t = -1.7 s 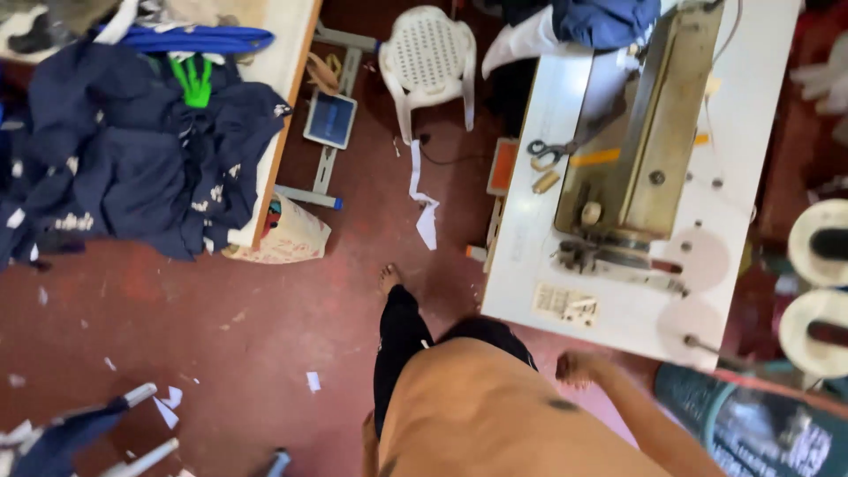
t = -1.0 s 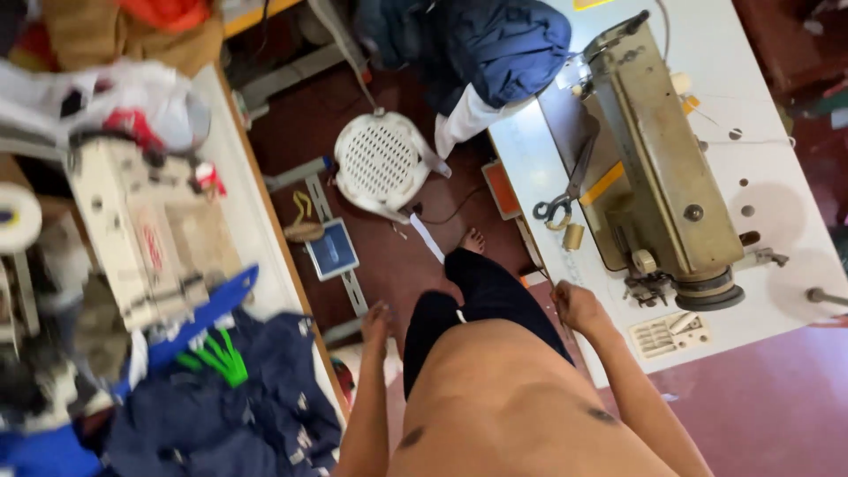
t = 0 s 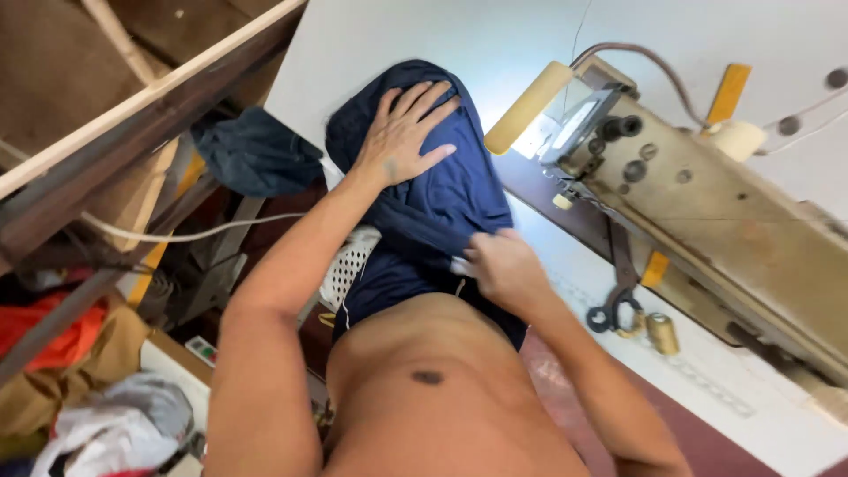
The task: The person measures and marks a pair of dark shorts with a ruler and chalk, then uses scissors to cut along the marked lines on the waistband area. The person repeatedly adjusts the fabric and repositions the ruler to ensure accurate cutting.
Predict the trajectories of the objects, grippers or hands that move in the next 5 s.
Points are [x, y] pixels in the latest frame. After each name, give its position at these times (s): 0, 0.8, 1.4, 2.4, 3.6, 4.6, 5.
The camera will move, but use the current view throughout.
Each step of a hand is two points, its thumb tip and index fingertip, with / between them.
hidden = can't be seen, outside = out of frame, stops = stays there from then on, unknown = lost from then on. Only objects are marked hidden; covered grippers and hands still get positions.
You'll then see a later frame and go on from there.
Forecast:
navy blue shorts: [417, 172] [432, 187] [438, 177] [434, 184] [421, 194] stops
yellow ruler: [660, 260] [660, 260] [660, 260] [652, 240] [486, 271] stops
small orange chalk: hidden hidden hidden [635, 257] hidden hidden [501, 247]
left hand: [452, 150]/[459, 101] [478, 213]/[497, 172] [478, 211]/[500, 167] [463, 216]/[480, 169] [459, 215]/[455, 200] [469, 228]/[459, 200] [471, 227]/[464, 199]
right hand: [470, 254]/[483, 258] [494, 200]/[493, 195] [496, 189]/[491, 190] [638, 256]/[654, 272] [503, 335]/[517, 321] [490, 344]/[525, 321] [507, 258]/[503, 242]

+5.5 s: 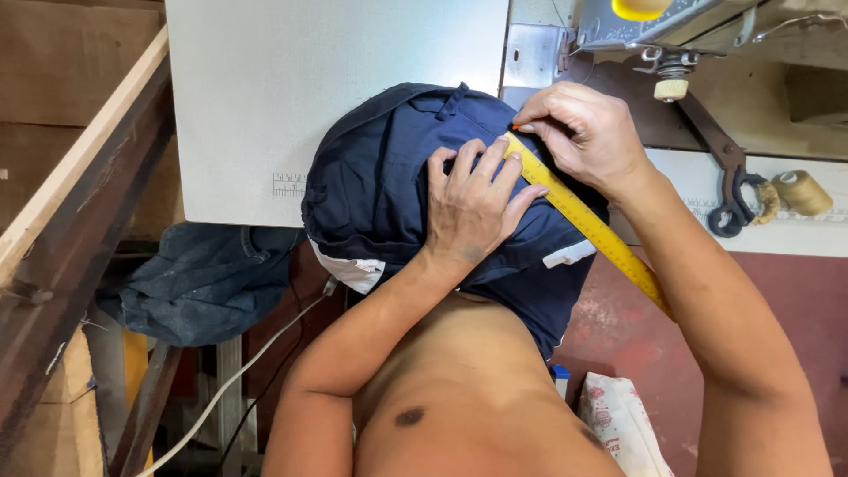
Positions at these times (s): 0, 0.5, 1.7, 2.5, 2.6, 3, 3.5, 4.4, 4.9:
small orange chalk: [514, 127] [504, 128] hidden [599, 153] [602, 163] [626, 274] [620, 284] [558, 170] [559, 177]
right hand: [533, 114]/[522, 123] [514, 114]/[512, 125] [581, 171]/[565, 177] [612, 150]/[604, 152] [615, 163]/[606, 165] [635, 280]/[630, 269] [629, 290]/[629, 283] [568, 163]/[560, 169] [569, 168]/[558, 177]

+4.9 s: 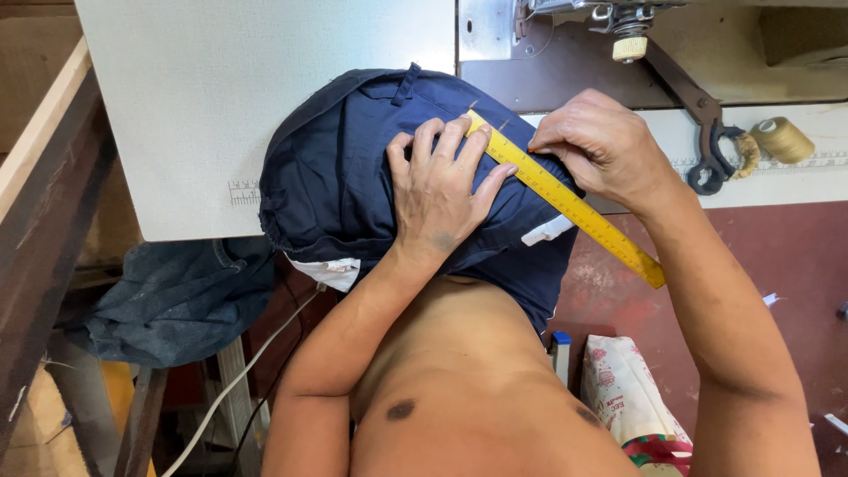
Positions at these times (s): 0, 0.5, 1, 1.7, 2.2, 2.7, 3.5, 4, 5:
navy blue shorts: [417, 175] [416, 174] [416, 174] [419, 182] [433, 182] [461, 184] [471, 187] [467, 180] [538, 238]
yellow ruler: [564, 199] [564, 200] [566, 201] [747, 65] [779, 84] stops
small orange chalk: [531, 150] [563, 159] [598, 169] [762, 147] [772, 72] stops
left hand: [509, 165]/[486, 135] [507, 167]/[484, 137] [508, 166]/[479, 136] [493, 179]/[489, 148] [363, 59]/[351, 73] [372, 29]/[311, 69] [390, 108]/[357, 119] [371, 85]/[314, 106] [316, 119]/[288, 163]
right hand: [541, 139]/[530, 150] [535, 150]/[530, 152] [615, 170]/[606, 172] [780, 161]/[783, 153] [651, 147]/[661, 135] [637, 137]/[636, 146] [629, 90]/[623, 99] [597, 143]/[625, 108] [784, 163]/[811, 146]

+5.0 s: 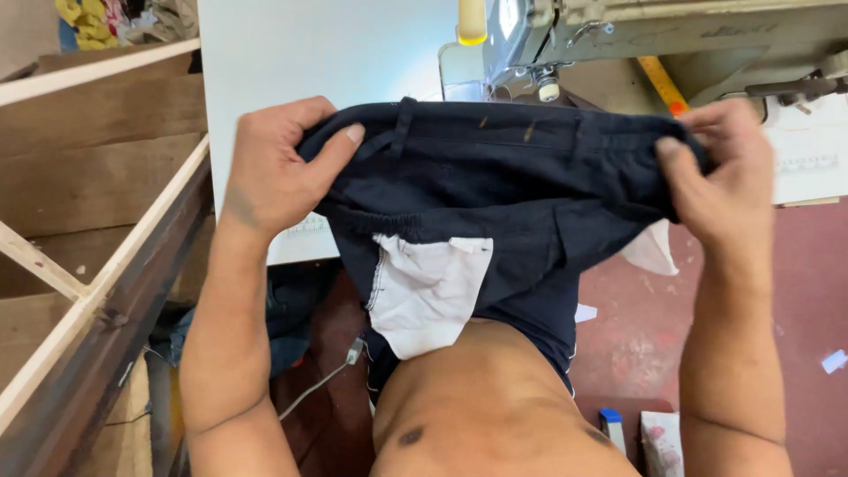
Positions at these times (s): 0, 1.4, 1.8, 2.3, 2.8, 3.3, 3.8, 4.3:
navy blue shorts: [504, 205] [472, 201] [468, 211] [493, 216] [492, 215] [503, 233] stops
left hand: [352, 126]/[336, 155] [377, 139]/[370, 149] [384, 164]/[389, 161] [404, 165]/[401, 160] [401, 170]/[392, 167] [446, 197]/[470, 176] [458, 227]/[473, 221] [453, 231]/[472, 229]
right hand: [673, 143]/[684, 128] [552, 144]/[569, 113] [532, 168]/[555, 120] [472, 154]/[475, 145] [493, 136]/[490, 131] [519, 179]/[527, 161] [666, 120]/[688, 99] [681, 127]/[690, 123]

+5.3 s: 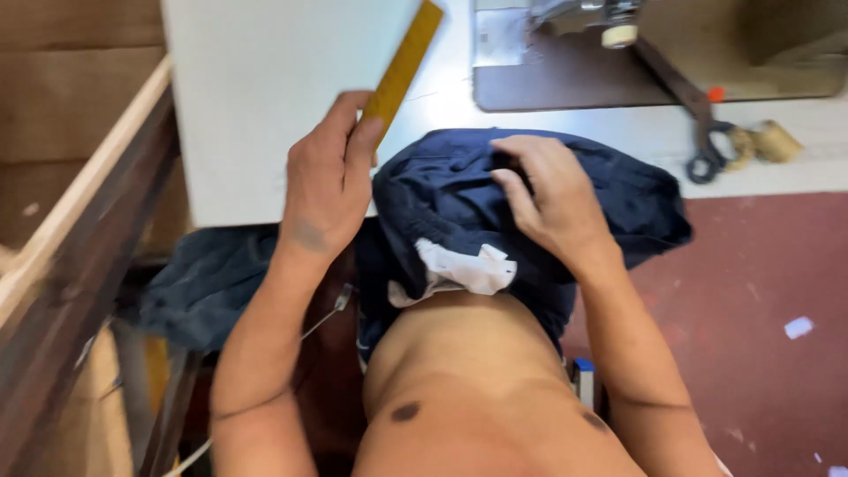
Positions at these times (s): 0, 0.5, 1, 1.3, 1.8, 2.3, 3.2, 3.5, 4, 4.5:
navy blue shorts: [527, 212] [525, 206] [518, 207] [515, 204] [513, 205] [525, 210] [515, 193] stops
yellow ruler: [384, 103] [412, 172] [411, 195] [406, 198] [403, 202] [376, 191] [321, 148] [347, 126] [388, 117] [390, 124]
small orange chalk: [716, 94] [709, 89] [487, 149] [460, 152] [459, 133] [504, 132] [510, 161] [505, 181] [498, 183] [495, 181]
left hand: [370, 125]/[382, 115] [485, 186]/[467, 164] [463, 193]/[481, 176] [470, 203]/[477, 181] [466, 206]/[476, 187] [442, 213]/[445, 193] [382, 171]/[371, 158] [417, 148]/[397, 111] [443, 116]/[457, 81] [445, 116]/[467, 90]
right hand: [510, 163]/[507, 140] [723, 94]/[718, 83] [502, 153]/[504, 144] [479, 157]/[477, 152] [485, 131]/[485, 129] [522, 127]/[522, 121] [511, 151]/[510, 158] [495, 180]/[495, 184] stops

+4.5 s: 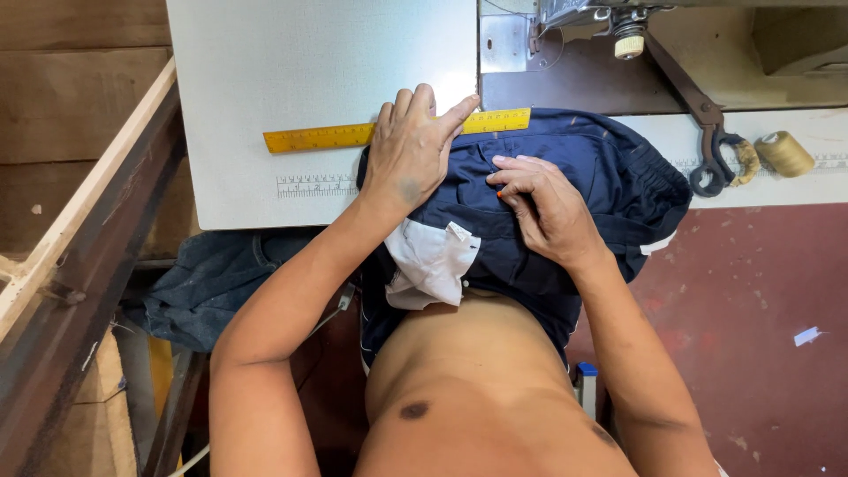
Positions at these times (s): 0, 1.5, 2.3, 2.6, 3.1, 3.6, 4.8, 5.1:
navy blue shorts: [523, 205] [513, 206] [513, 205] [509, 205] [506, 211] [500, 207] [504, 203] [519, 200]
yellow ruler: [398, 130] [392, 140] [395, 142] [395, 141] [396, 141] [395, 139] [398, 133] [345, 118]
small orange chalk: [501, 193] [515, 169] [538, 131] [529, 128] [524, 130] [472, 133] hidden hidden
left hand: [453, 122]/[476, 97] [437, 135]/[475, 100] [444, 134]/[469, 103] [444, 134]/[469, 102] [452, 131]/[468, 103] [442, 128]/[471, 103] [455, 124]/[448, 101] [413, 101]/[412, 94]
right hand: [507, 190]/[506, 194] [523, 164]/[523, 163] [544, 133]/[543, 127] [539, 131]/[536, 125] [536, 131]/[533, 123] [477, 134]/[481, 134] [496, 145]/[493, 146] [699, 100]/[706, 99]

